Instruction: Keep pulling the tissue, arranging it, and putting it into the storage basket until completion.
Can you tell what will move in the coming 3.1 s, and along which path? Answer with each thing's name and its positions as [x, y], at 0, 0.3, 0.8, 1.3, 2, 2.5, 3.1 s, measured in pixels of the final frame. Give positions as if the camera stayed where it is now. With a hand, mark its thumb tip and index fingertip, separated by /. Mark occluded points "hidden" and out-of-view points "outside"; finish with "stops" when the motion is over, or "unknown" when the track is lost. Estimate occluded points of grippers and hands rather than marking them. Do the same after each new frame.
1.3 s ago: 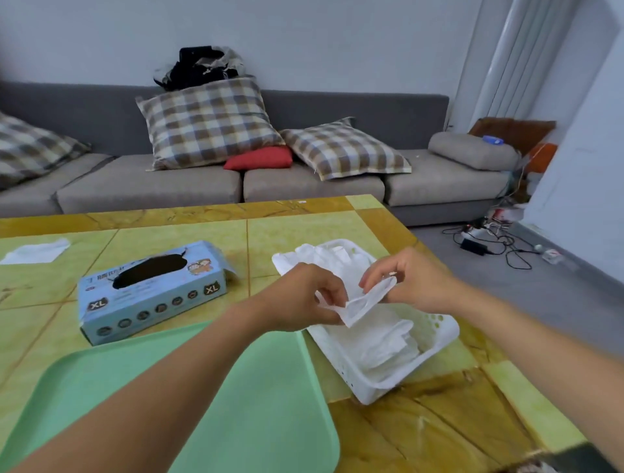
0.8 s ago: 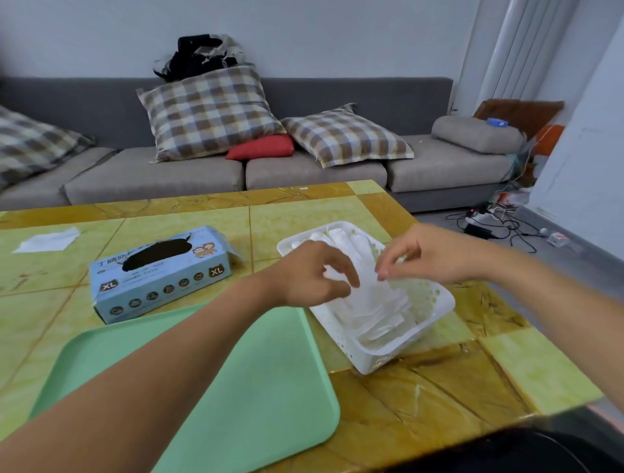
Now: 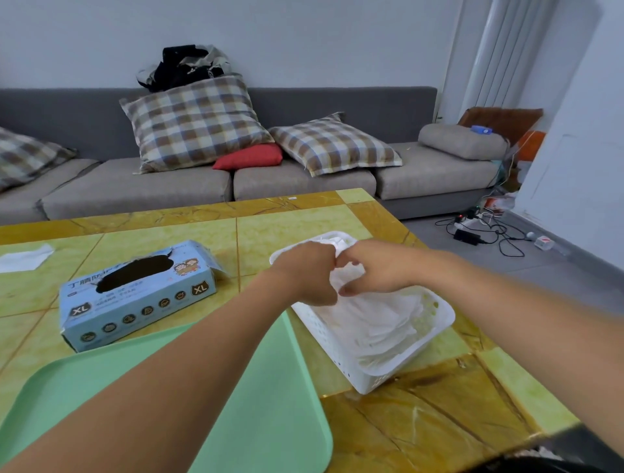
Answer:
thin white tissue sheet: [351, 293] [346, 310] [343, 307] [334, 313] [324, 297] [326, 298] [328, 308]
white plastic storage basket: [364, 315] [359, 315] [359, 319] [344, 314] [338, 306] stops
left hand: [329, 289]/[332, 267] [315, 280]/[316, 272] [323, 295]/[327, 251] [307, 325]/[309, 292] [316, 297]/[312, 282] [324, 314]/[314, 288] [223, 293]/[228, 290]
right hand: [340, 297]/[329, 260] [360, 343]/[333, 284] [352, 339]/[323, 266] [337, 350]/[322, 271] [310, 334]/[319, 264] [323, 338]/[310, 276] [273, 274]/[281, 279]

